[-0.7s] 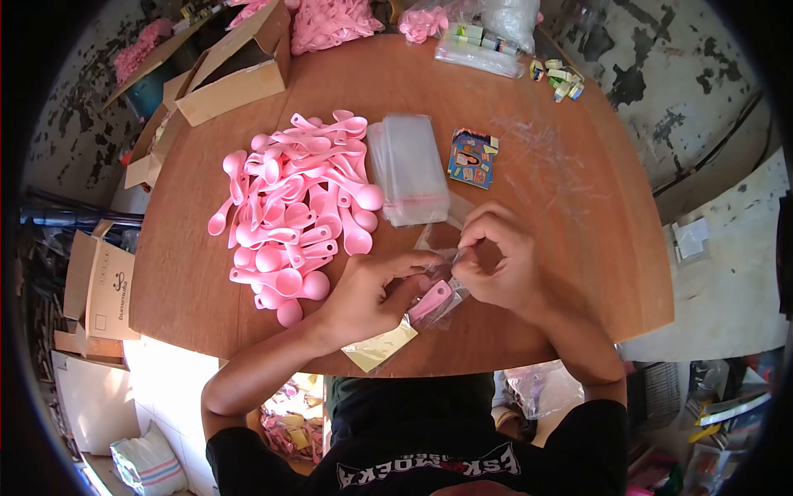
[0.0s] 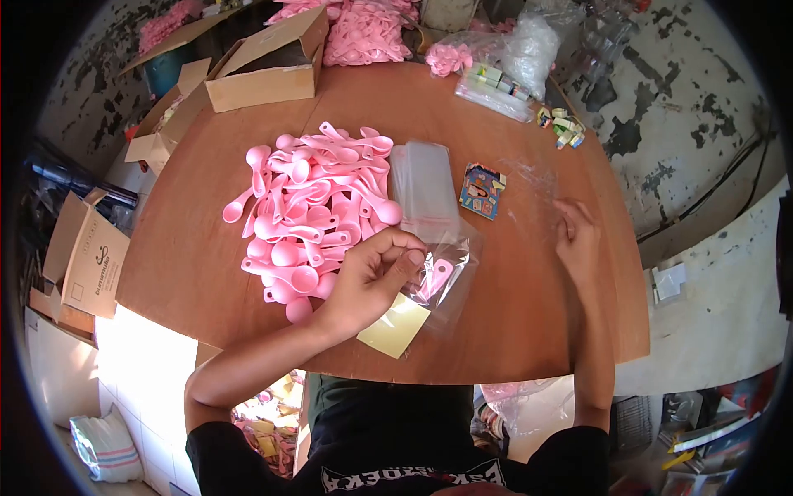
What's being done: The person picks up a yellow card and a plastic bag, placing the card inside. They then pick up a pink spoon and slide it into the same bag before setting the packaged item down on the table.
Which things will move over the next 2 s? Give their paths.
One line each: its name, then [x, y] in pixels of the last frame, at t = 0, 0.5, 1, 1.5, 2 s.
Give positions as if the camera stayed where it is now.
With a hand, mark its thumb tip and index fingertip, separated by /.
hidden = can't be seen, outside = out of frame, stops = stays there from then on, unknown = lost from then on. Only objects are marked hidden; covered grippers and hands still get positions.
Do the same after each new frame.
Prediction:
clear plastic bag with yellow card and pink spoon: [414, 299] [444, 273] [447, 251] [440, 276] [440, 277]
left hand: [418, 255]/[423, 251] [417, 275]/[424, 243] [429, 285]/[419, 224] [440, 285]/[437, 247] [438, 268]/[441, 248]
right hand: [551, 221]/[556, 204] [488, 241]/[487, 233] [507, 231]/[509, 229] [483, 233]/[474, 229] [471, 253]/[462, 247]

